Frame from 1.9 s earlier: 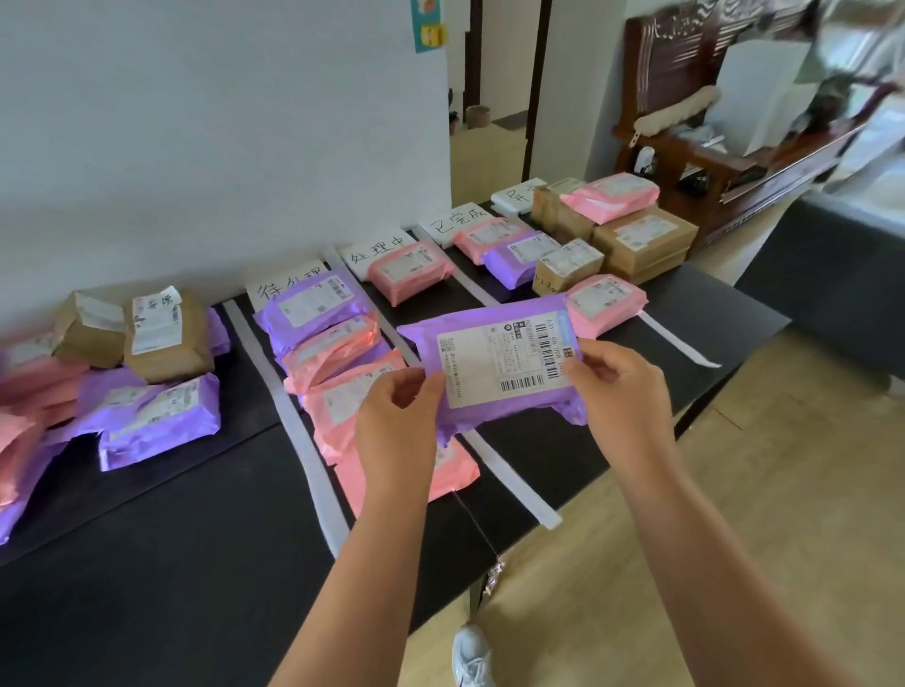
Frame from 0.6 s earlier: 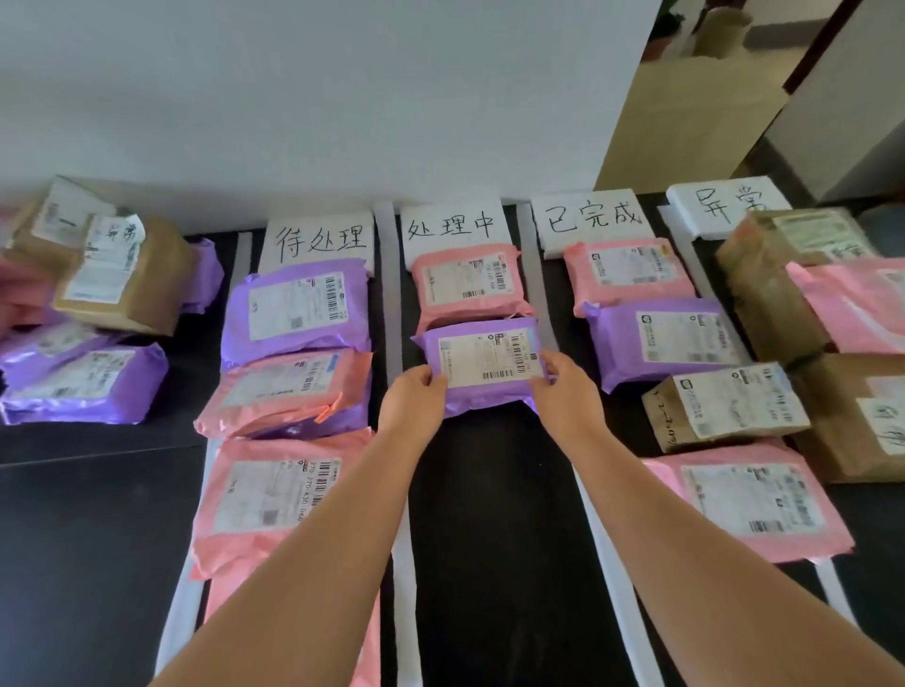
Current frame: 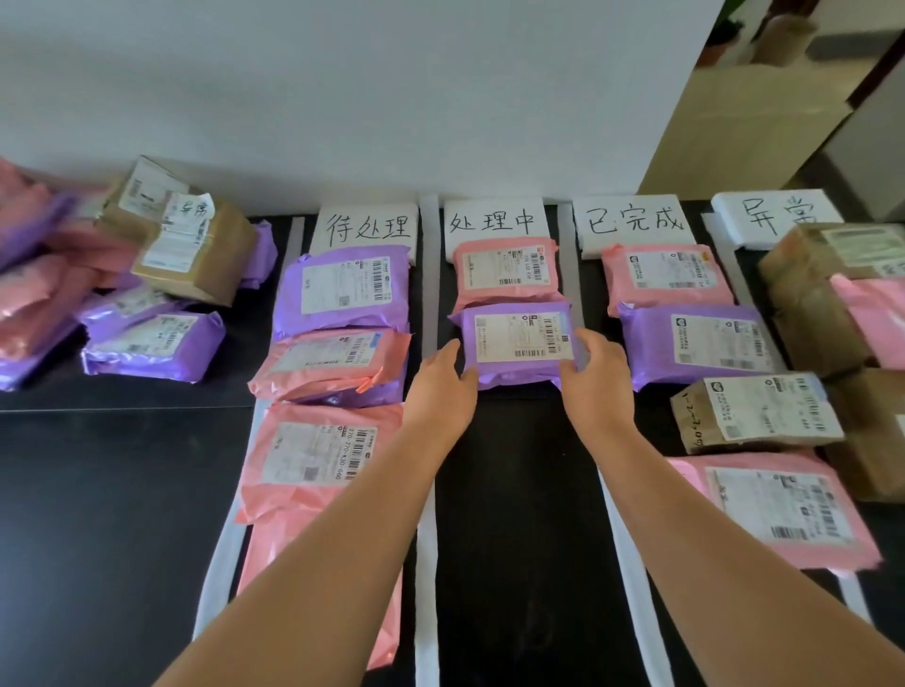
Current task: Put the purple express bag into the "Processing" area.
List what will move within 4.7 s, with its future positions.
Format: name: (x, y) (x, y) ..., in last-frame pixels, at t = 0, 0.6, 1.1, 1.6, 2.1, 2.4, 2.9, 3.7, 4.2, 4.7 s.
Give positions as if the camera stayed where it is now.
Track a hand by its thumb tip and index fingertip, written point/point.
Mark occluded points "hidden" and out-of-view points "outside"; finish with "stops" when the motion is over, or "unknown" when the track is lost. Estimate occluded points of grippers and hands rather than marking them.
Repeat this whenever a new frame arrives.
purple express bag: (156, 344) (156, 344) (156, 344) (156, 344) (156, 344) (158, 342) (151, 359) outside outside outside
left hand: (470, 365)/(453, 332) (191, 501)/(196, 434) outside outside (8, 387)/(27, 359) (62, 365)/(76, 343) (52, 384)/(75, 375) outside outside outside
right hand: (563, 361)/(575, 331) (299, 472)/(314, 422) outside outside (92, 373)/(157, 352) (142, 362)/(185, 357) (149, 364)/(168, 368) outside outside outside

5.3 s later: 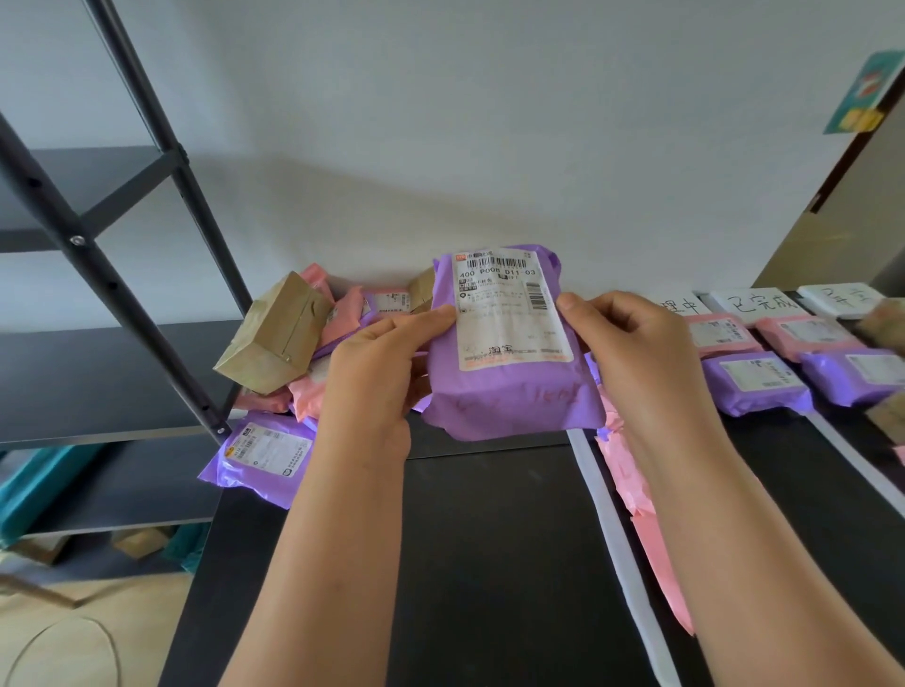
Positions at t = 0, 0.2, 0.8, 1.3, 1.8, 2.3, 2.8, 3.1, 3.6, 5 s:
purple express bag: (506, 337) (510, 350) (514, 294) (507, 292) (504, 332) (539, 373) (689, 439) (832, 494) outside (743, 452)
left hand: (454, 315)/(444, 323) (462, 321)/(440, 319) (464, 318)/(458, 321) (443, 308)/(443, 308) (447, 321)/(445, 317) (496, 340)/(497, 328) (624, 437)/(582, 388) (824, 516)/(788, 481) outside (791, 443)/(784, 445)
right hand: (568, 295)/(573, 340) (570, 304)/(577, 348) (581, 303)/(574, 305) (578, 302)/(567, 303) (581, 293)/(596, 250) (612, 356)/(608, 342) (846, 487)/(841, 482) outside outside (874, 437)/(858, 431)

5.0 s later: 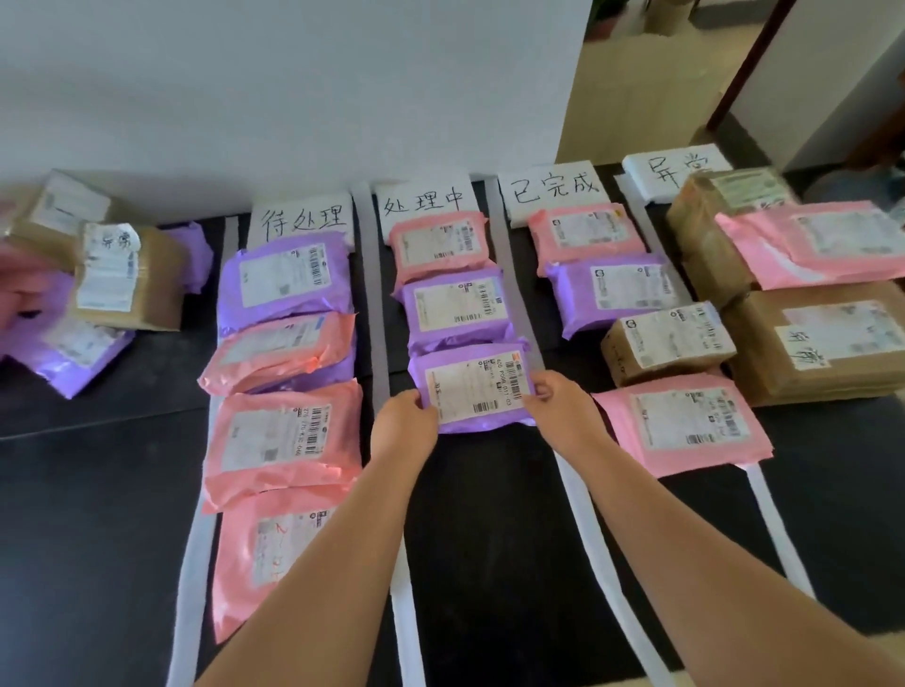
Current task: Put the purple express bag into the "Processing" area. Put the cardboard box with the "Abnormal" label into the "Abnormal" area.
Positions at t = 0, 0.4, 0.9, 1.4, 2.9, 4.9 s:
left hand: (423, 406)/(432, 404) (429, 397)/(426, 388) (420, 426)/(414, 381) (346, 528)/(338, 465) outside outside
right hand: (525, 395)/(523, 382) (515, 388)/(517, 371) (509, 422)/(523, 384) (436, 533)/(452, 479) outside outside

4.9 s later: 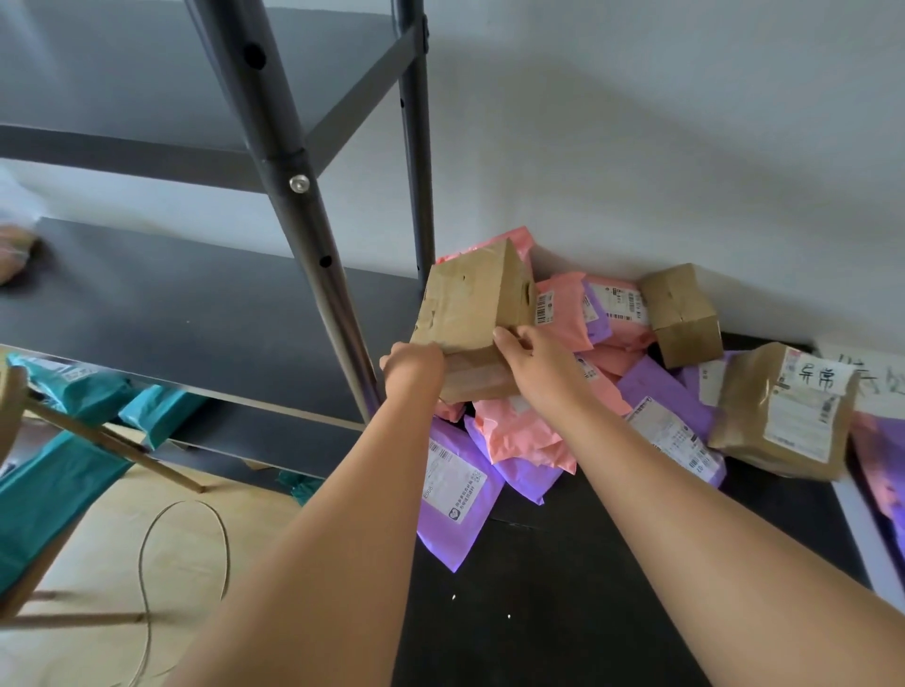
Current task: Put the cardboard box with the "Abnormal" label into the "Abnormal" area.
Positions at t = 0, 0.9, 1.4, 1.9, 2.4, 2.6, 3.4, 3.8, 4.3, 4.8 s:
cardboard box with "Abnormal" label: (474, 317) (572, 486) (581, 609) (587, 624) (613, 640) (599, 639) (616, 628) (644, 656) (638, 656) (619, 671)
left hand: (422, 350)/(413, 357) (593, 649)/(549, 606) outside outside outside outside outside outside/(574, 677) outside outside/(573, 660)
right hand: (496, 327)/(501, 337) (736, 636)/(728, 655) outside outside outside outside outside outside outside outside

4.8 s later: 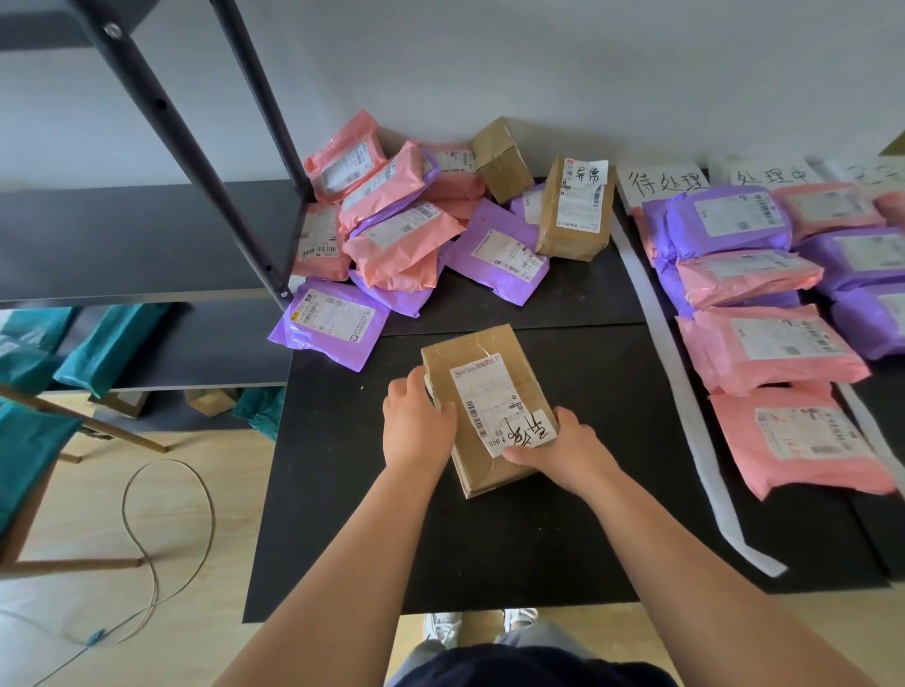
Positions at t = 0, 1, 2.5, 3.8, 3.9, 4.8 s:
cardboard box with "Abnormal" label: (489, 408) (499, 381) (494, 296) (484, 235) (487, 239) (756, 435)
left hand: (446, 399)/(421, 364) (452, 409)/(446, 398) (439, 300)/(432, 299) (391, 240)/(394, 253) (393, 242)/(395, 255) (684, 396)/(669, 382)
right hand: (499, 452)/(549, 411) (532, 414)/(565, 411) (519, 313)/(545, 276) (569, 225)/(562, 213) (570, 230)/(559, 216) (849, 468)/(858, 444)

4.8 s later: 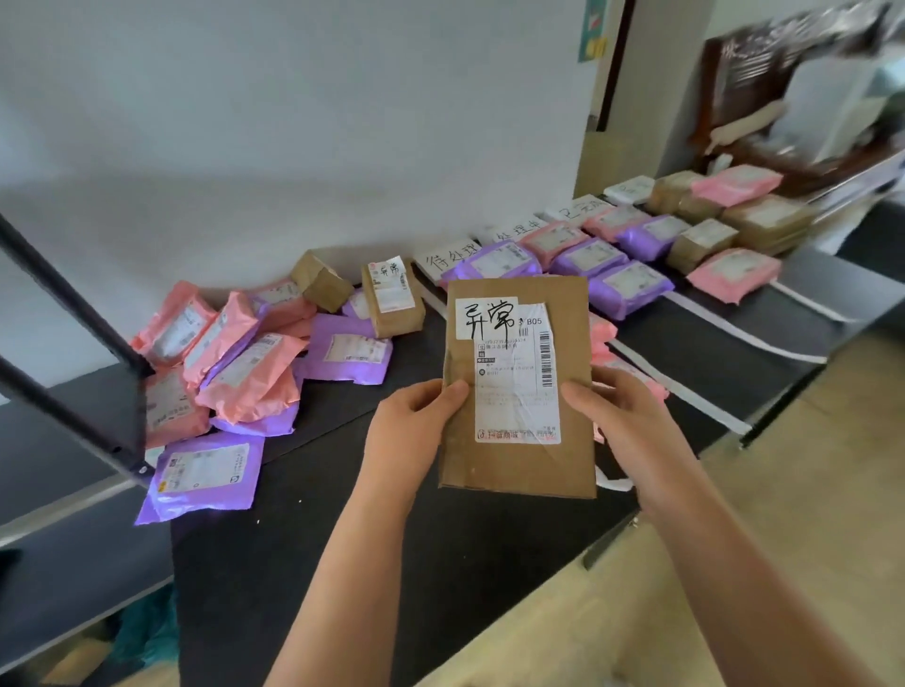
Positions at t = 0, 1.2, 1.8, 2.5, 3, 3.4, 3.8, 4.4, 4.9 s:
cardboard box with "Abnormal" label: (518, 385) outside outside (889, 251) (872, 249) (859, 243) (843, 233) (848, 238) (848, 238)
left hand: (465, 380)/(463, 378) outside outside (873, 239)/(851, 241) (845, 246)/(809, 240) (853, 257)/(821, 258) (833, 248)/(800, 247) (856, 239)/(821, 229) (872, 255)/(829, 245)
right hand: (561, 379)/(571, 366) outside outside outside/(904, 266) outside outside/(903, 237) (891, 232)/(885, 227) outside/(900, 206) (882, 238)/(862, 225)

